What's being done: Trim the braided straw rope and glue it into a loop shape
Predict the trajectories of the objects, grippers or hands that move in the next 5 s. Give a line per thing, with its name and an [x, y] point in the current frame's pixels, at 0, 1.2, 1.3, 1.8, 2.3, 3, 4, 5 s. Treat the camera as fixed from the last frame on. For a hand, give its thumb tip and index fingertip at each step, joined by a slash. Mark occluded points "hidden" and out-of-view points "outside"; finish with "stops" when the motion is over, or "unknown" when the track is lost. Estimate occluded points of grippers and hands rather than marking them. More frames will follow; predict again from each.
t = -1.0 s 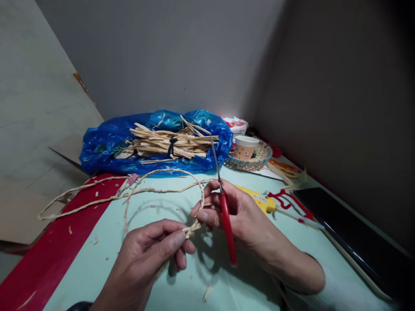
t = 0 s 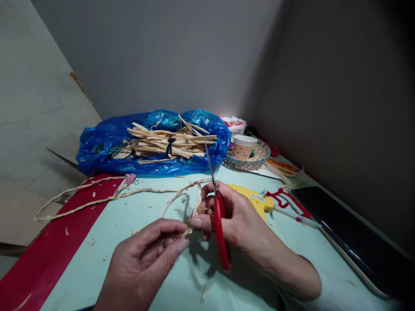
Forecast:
red-handled scissors: [217, 206] [210, 228] [213, 226] [211, 229] [220, 212] [224, 201] [209, 215] [201, 234]
braided straw rope: [196, 206] [189, 198] [191, 197] [192, 202] [188, 208] [185, 210] [189, 215] [169, 204]
left hand: [193, 238]/[186, 235] [176, 231]/[175, 227] [177, 229]/[176, 231] [178, 233]/[177, 229] [176, 228]/[177, 230] [182, 233]/[179, 239] [188, 243]/[185, 255] [173, 228]/[168, 227]
right hand: [190, 222]/[202, 201] [226, 241]/[216, 233] [228, 238]/[219, 230] [228, 242]/[215, 234] [214, 217]/[219, 220] [205, 203]/[215, 206] [179, 245]/[196, 220] [213, 240]/[200, 229]

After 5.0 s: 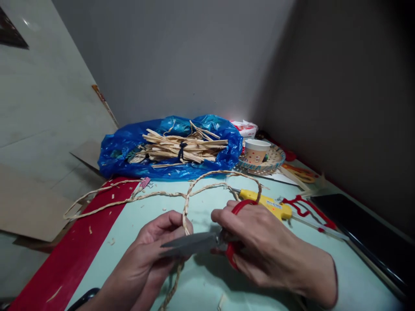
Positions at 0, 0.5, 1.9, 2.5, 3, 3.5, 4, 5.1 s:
red-handled scissors: [217, 239] [212, 241] [213, 236] [241, 206] [239, 208] [232, 208] [223, 217] [227, 217]
braided straw rope: [186, 207] [189, 210] [191, 208] [215, 209] [214, 207] [199, 200] [199, 194] [196, 197]
left hand: [191, 231]/[186, 230] [194, 236]/[181, 234] [193, 238]/[184, 235] [212, 244]/[209, 246] [209, 242]/[198, 263] [196, 226]/[195, 240] [194, 226]/[195, 234] [192, 226]/[191, 225]
right hand: [229, 246]/[215, 234] [222, 244]/[206, 218] [225, 235]/[221, 239] [209, 217]/[218, 205] [208, 222]/[221, 209] [218, 219]/[229, 214] [228, 232]/[229, 219] [243, 227]/[237, 224]

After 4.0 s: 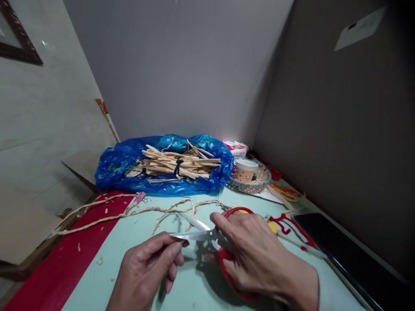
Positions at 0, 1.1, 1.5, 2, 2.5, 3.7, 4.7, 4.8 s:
red-handled scissors: [215, 234] [218, 234] [218, 231] [227, 226] [230, 227] [208, 235] [206, 239] [205, 238]
braided straw rope: [193, 211] [190, 213] [189, 213] [194, 216] [207, 221] [192, 216] stops
left hand: [187, 242]/[187, 250] [185, 242]/[185, 241] [183, 242]/[183, 242] [184, 242]/[182, 243] [194, 256]/[195, 263] [180, 237]/[181, 234] [189, 246]/[187, 247] [190, 246]/[188, 247]
right hand: [218, 249]/[220, 236] [232, 244]/[227, 241] [231, 236]/[225, 236] [206, 224]/[213, 227] [200, 236]/[210, 222] [226, 241]/[215, 238] [221, 246]/[215, 245] [221, 244]/[215, 245]

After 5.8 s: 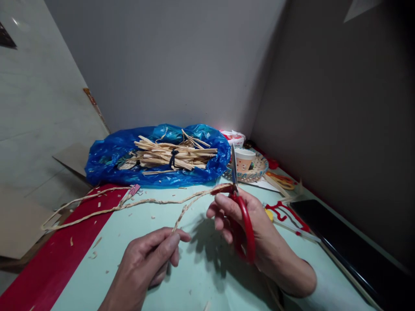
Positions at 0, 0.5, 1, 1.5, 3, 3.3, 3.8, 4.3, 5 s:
red-handled scissors: [238, 200] [241, 202] [217, 215] [208, 228] [215, 218] [211, 225] [209, 222] [248, 193] [237, 221]
braided straw rope: [187, 207] [201, 215] [182, 204] [188, 203] [183, 197] [180, 199] [181, 198] [211, 204] [208, 217]
left hand: [182, 230]/[189, 238] [181, 233]/[191, 237] [170, 226]/[172, 223] [177, 236]/[182, 226] [171, 228]/[173, 216] [170, 231]/[172, 219] [171, 231]/[174, 220] unknown
right hand: [215, 190]/[213, 194] [214, 195]/[219, 205] [206, 231]/[218, 226] [222, 241]/[213, 228] [223, 228]/[218, 220] [223, 234]/[215, 226] [221, 226]/[214, 226] [224, 190]/[221, 175] [202, 236]/[204, 208]

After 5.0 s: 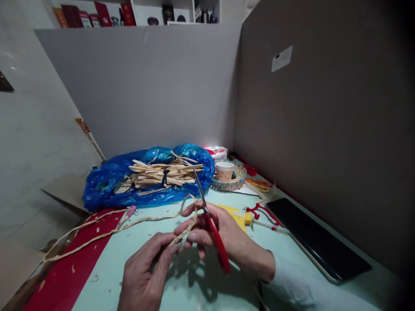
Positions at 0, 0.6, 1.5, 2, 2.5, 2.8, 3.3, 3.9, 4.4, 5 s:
red-handled scissors: [211, 222] [212, 212] [198, 232] [199, 229] [200, 224] [210, 216] [211, 215] [205, 215] [199, 225] [199, 228]
braided straw rope: [192, 223] [183, 217] [175, 216] [175, 214] [171, 224] [184, 229] [191, 240] [177, 220] [166, 218] [163, 220]
left hand: [179, 246]/[184, 245] [170, 235]/[173, 242] [170, 240]/[174, 238] [170, 244]/[171, 231] [169, 245]/[170, 231] [172, 246]/[179, 237] [182, 255]/[188, 256] [168, 233]/[169, 247] [160, 228]/[160, 242] [160, 230]/[160, 241]
right hand: [185, 235]/[188, 217] [196, 215]/[201, 207] [210, 240]/[203, 229] [211, 236]/[204, 227] [208, 226]/[203, 227] [193, 212]/[195, 210] [186, 229]/[196, 213] [194, 222]/[203, 223] [212, 230]/[203, 225] [214, 230]/[203, 225]

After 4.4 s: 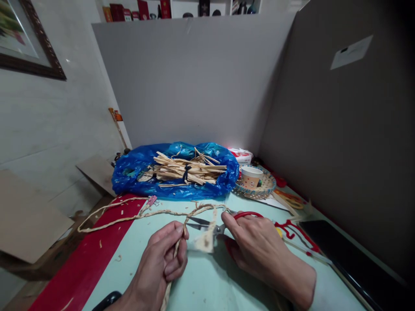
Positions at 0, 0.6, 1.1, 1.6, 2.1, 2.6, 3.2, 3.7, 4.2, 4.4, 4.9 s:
red-handled scissors: [222, 229] [222, 232] [221, 234] [217, 237] [240, 219] [246, 209] [221, 233] [218, 239] [218, 238] [222, 229] [223, 231]
braided straw rope: [191, 214] [188, 216] [192, 218] [195, 222] [202, 221] [216, 227] [193, 215] [193, 214] [190, 215] [195, 216] [191, 225]
left hand: [185, 224]/[185, 238] [185, 225]/[185, 237] [187, 228]/[190, 239] [190, 230]/[193, 240] [192, 227]/[197, 240] [205, 242]/[210, 254] [192, 235]/[193, 229] [198, 239]/[196, 251] [196, 240]/[194, 232] [196, 240]/[195, 226] [188, 230]/[191, 237]
right hand: [237, 238]/[227, 230] [238, 238]/[227, 230] [235, 244]/[225, 235] [231, 241]/[222, 240] [220, 213]/[221, 216] [227, 208]/[229, 213] [222, 250]/[229, 242] [232, 253]/[224, 245] [228, 249]/[222, 243] [227, 237]/[223, 236] [221, 242]/[224, 238]

